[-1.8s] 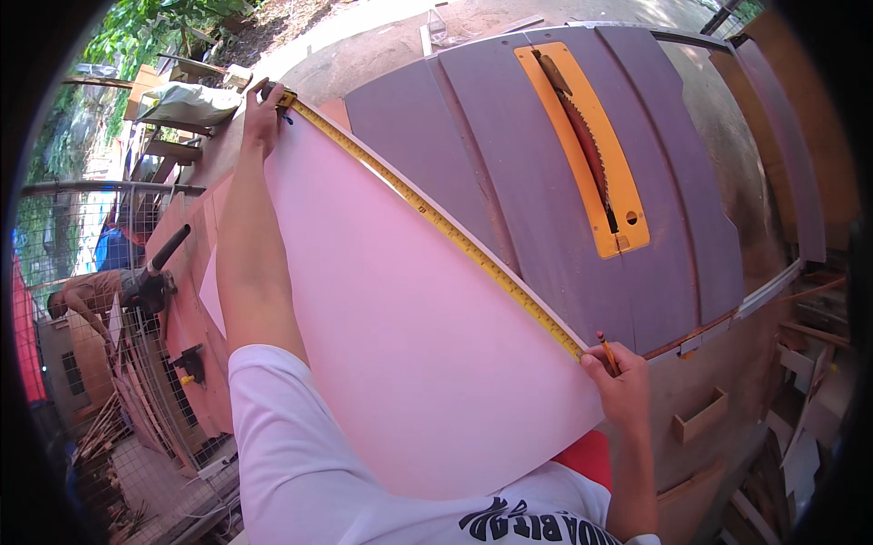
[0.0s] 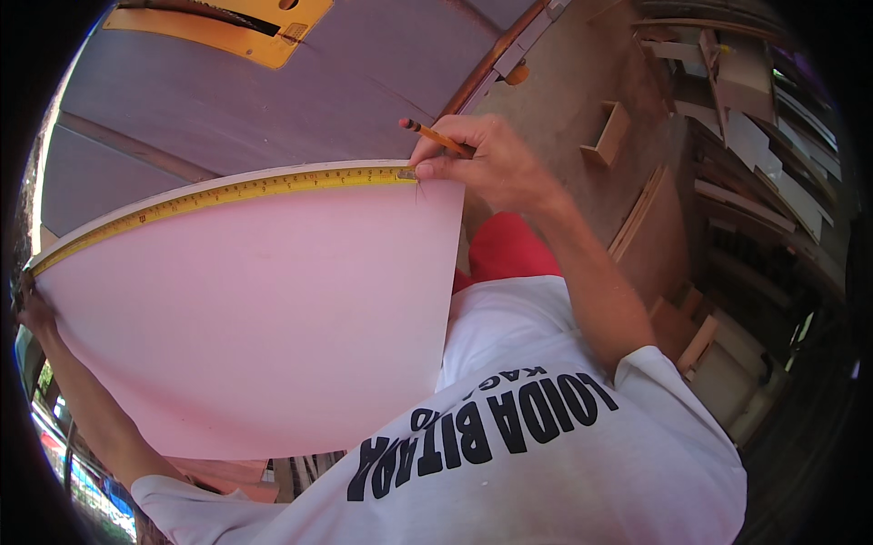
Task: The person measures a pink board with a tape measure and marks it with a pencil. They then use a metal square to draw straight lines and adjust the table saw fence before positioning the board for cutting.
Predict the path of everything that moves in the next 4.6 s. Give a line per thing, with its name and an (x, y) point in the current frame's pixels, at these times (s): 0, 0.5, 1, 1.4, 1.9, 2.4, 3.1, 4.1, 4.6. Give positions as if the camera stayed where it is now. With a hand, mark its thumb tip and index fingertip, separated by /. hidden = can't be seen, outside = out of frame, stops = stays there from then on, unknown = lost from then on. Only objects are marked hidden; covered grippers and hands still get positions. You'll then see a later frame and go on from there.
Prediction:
orange pencil: (439, 139) (443, 136) (442, 134) (467, 141) (475, 137) (474, 134) (463, 151) stops
right hand: (423, 172)/(421, 167) (426, 173)/(426, 167) (429, 172)/(429, 161) (445, 172)/(441, 163) (450, 169)/(451, 160) (452, 164)/(450, 156) (437, 165)/(451, 166) (436, 162)/(444, 156) (435, 164)/(440, 154)

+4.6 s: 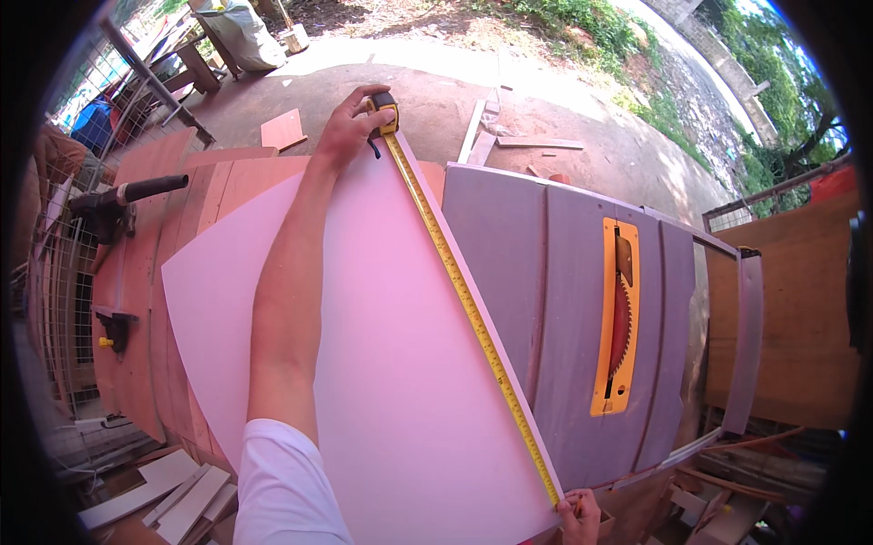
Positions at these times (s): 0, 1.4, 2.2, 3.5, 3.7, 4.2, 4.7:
yellow and black tape measure: (383, 112) (394, 107) (408, 107) (516, 528) (518, 519) (532, 511) (532, 513)
orange pencil: (576, 510) (575, 506) (572, 506) (570, 441) (574, 462) (555, 473) (546, 475)
left hand: (391, 112)/(389, 92) (393, 132)/(393, 84) (387, 121)/(391, 85) (507, 515)/(514, 507) (510, 503)/(513, 502) (522, 498)/(524, 495) (526, 498)/(524, 490)
right hand: (563, 501)/(566, 497) (563, 499)/(566, 507) (564, 496)/(569, 507) (562, 467)/(558, 452) (565, 483)/(564, 471) (549, 494)/(546, 481) (540, 495)/(537, 481)

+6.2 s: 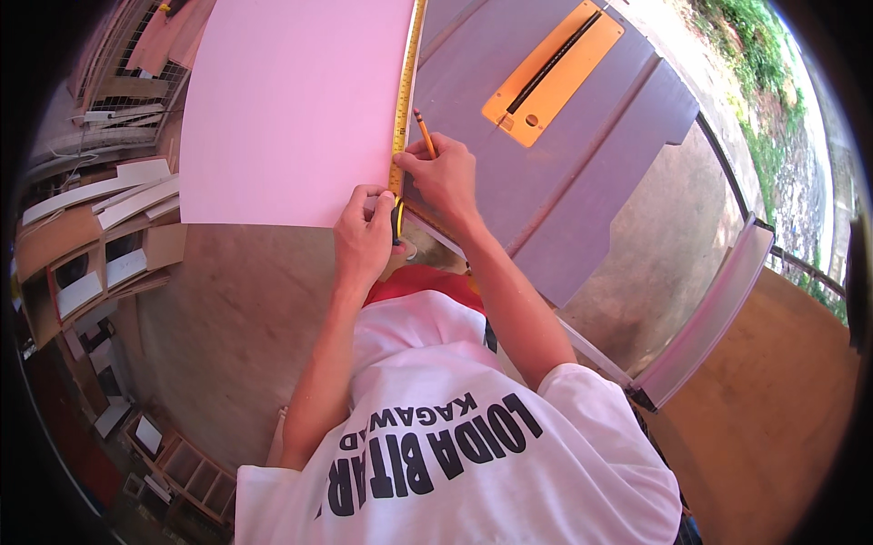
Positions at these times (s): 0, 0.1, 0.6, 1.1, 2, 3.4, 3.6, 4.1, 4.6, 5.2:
yellow and black tape measure: (396, 218) (395, 219) (394, 213) (389, 219) (386, 257) stops
orange pencil: (426, 136) (426, 136) (423, 135) (427, 136) (434, 131) (442, 162) (421, 158) (400, 143) stops
left hand: (387, 194)/(387, 191) (383, 192)/(389, 188) (411, 206)/(395, 196) (404, 218)/(382, 198) (391, 261)/(388, 203) (389, 255)/(391, 198) (391, 253)/(391, 201) (388, 252)/(392, 201) (386, 255)/(389, 210) (386, 256)/(389, 211)
right hand: (403, 157)/(415, 156) (404, 158)/(415, 156) (406, 158)/(416, 157) (404, 158)/(415, 159) (403, 156)/(417, 158) (415, 157)/(421, 183) (385, 183)/(395, 178) stops

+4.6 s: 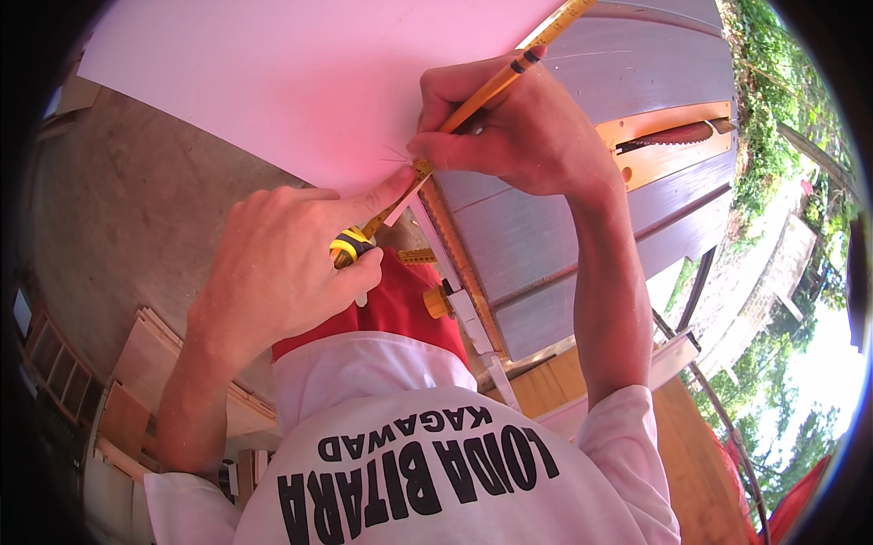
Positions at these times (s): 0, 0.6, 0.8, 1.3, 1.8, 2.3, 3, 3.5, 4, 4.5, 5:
yellow and black tape measure: (351, 248) (350, 247) (350, 247) (351, 247) (353, 244) (351, 245) (350, 246) (350, 246) (350, 244) (346, 277) (298, 408)
orange pencil: (484, 95) (486, 94) (486, 91) (484, 90) (484, 87) (483, 86) (483, 87) (483, 88) (477, 80) (551, 44) (452, 118)
left hand: (356, 253)/(390, 178) (355, 255)/(387, 179) (353, 255)/(387, 179) (353, 255)/(390, 178) (360, 251)/(396, 173) (359, 255)/(392, 175) (360, 253)/(394, 176) (361, 254)/(392, 179) (358, 251)/(398, 174) (357, 257)/(384, 172) (326, 338)/(297, 309)
right hand: (428, 146)/(453, 135) (420, 146)/(444, 135) (421, 144)/(449, 135) (431, 140)/(456, 134) (430, 141)/(457, 132) (428, 141)/(455, 131) (428, 142)/(455, 132) (430, 139)/(455, 130) (424, 137)/(454, 131) (483, 37)/(474, 75) (412, 102)/(353, 181)

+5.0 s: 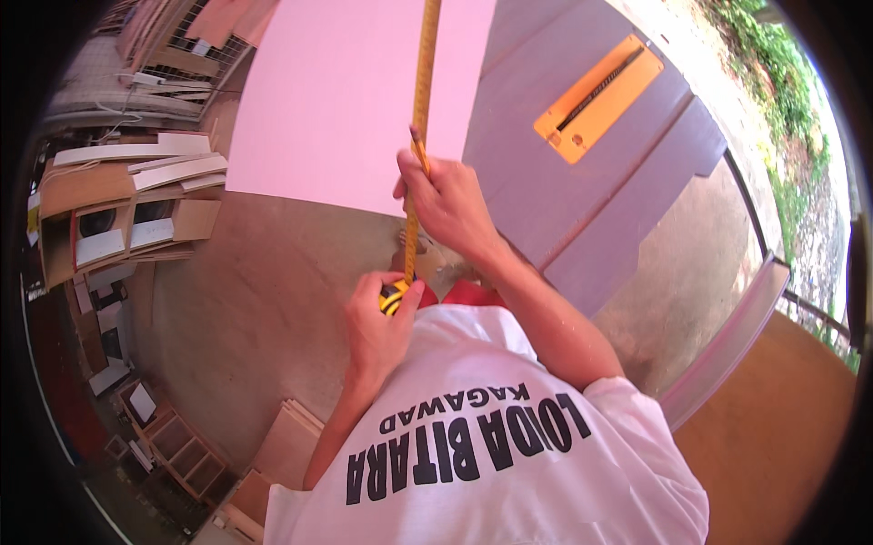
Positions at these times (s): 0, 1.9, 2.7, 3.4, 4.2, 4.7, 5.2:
yellow and black tape measure: (393, 297) (130, 290) (67, 243) stops
orange pencil: (421, 154) (151, 230) (137, 224) (149, 267) (157, 273) (154, 280) (116, 275)
left hand: (417, 286)/(401, 280) (129, 284)/(130, 285) (69, 238)/(65, 238) (77, 258)/(71, 251) (156, 343)/(159, 344) (76, 382)/(74, 381) unknown
right hand: (402, 152)/(403, 190) (145, 242)/(157, 236) (135, 227)/(143, 226) (146, 270)/(154, 270) (157, 283)/(163, 279) (155, 290)/(159, 290) (100, 262)/(103, 260)

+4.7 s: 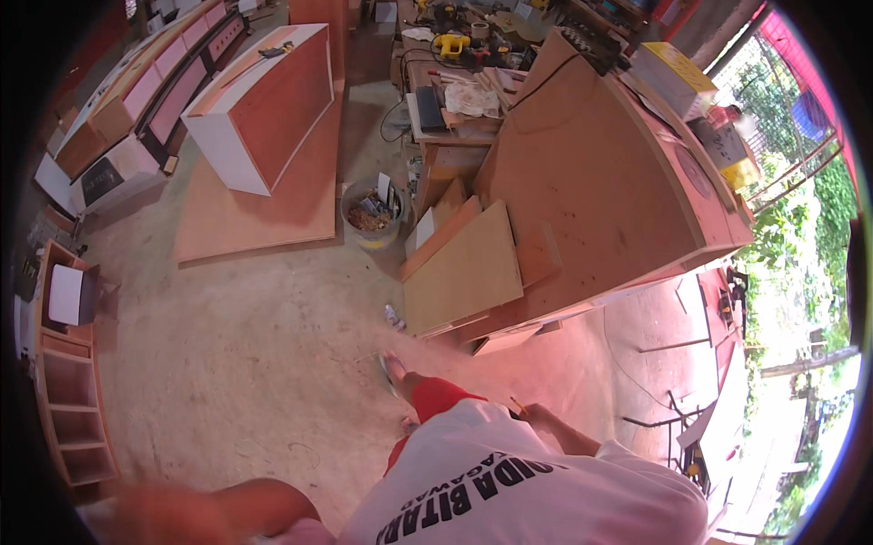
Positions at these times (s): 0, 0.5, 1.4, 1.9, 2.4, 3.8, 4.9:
orange pencil: (518, 405) (487, 335) (376, 105) (413, 542) outside (721, 513) (735, 483)
metal try square: hidden (525, 73) (373, 45) (450, 511) outside (731, 501) (748, 475)
right hand: (512, 418)/(518, 423) (422, 232)/(427, 238) (379, 108)/(385, 97) (396, 515)/(402, 518) outside (719, 510)/(725, 505) (734, 484)/(735, 479)

